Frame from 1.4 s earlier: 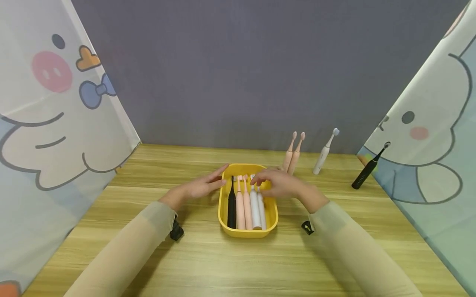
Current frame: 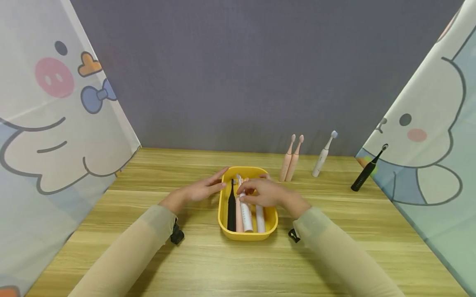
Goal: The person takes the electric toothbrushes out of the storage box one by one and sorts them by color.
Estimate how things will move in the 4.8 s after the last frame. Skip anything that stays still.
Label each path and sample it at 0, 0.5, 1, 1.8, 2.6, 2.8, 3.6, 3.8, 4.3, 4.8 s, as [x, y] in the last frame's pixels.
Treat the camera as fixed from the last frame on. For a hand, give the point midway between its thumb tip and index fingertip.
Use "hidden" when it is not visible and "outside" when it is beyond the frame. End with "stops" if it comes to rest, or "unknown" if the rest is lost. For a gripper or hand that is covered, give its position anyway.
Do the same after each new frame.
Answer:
white electric toothbrush: [245, 207] [246, 206] [245, 200] [244, 186] [245, 181] [246, 182] [246, 185] [247, 186] [248, 186] [258, 177]
right hand: [237, 200] [237, 196] [238, 188] [239, 178] [245, 176] [246, 175] [244, 186] [245, 189] [246, 190] [257, 181]

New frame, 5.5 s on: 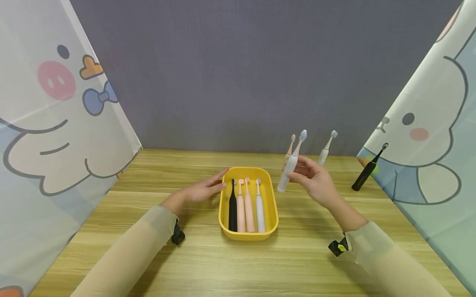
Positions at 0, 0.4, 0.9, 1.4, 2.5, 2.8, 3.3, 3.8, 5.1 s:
white electric toothbrush: [291, 164] [310, 170] [332, 166] [337, 162] [331, 160] stops
right hand: [289, 168] [310, 174] [333, 169] [339, 166] [336, 162] [334, 162] [334, 161] [334, 161] [336, 166]

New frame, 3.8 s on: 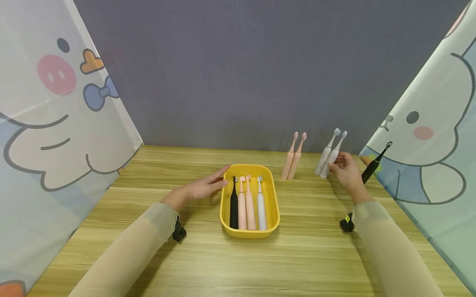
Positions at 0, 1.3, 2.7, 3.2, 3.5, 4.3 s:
right hand: [336, 159] [338, 165] [258, 190] [254, 198] [254, 196] [243, 191]

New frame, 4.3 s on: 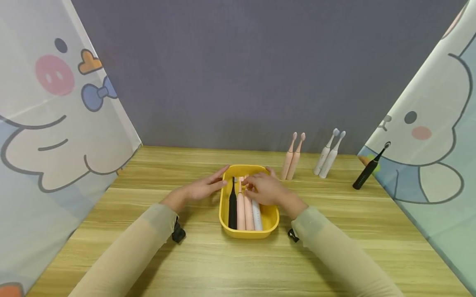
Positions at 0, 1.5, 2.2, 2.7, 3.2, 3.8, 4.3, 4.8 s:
pink electric toothbrush: [248, 205] [248, 203] [249, 189] [250, 180] stops
right hand: [242, 191] [242, 187] [245, 173] [247, 168] [247, 167] [248, 168] [247, 176] [248, 179]

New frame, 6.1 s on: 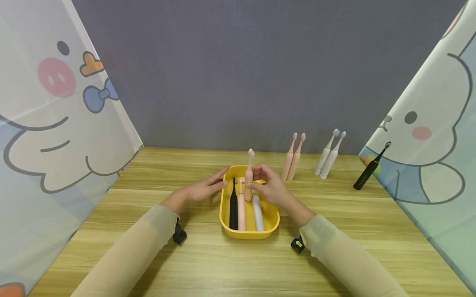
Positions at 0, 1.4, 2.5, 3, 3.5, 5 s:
pink electric toothbrush: [248, 177] [313, 164] [304, 160] stops
right hand: [248, 180] [315, 166] [308, 162] [306, 163] [306, 163] [309, 176]

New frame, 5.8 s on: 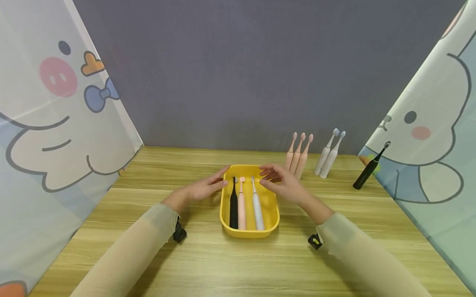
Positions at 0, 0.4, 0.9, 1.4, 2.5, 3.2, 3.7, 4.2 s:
pink electric toothbrush: [241, 205] [241, 205] [241, 205] [241, 205] [243, 206] [243, 199] [245, 191] [247, 177]
right hand: [261, 176] [241, 178] [238, 187] [236, 193] [237, 198] [237, 187] [241, 178] [244, 168]

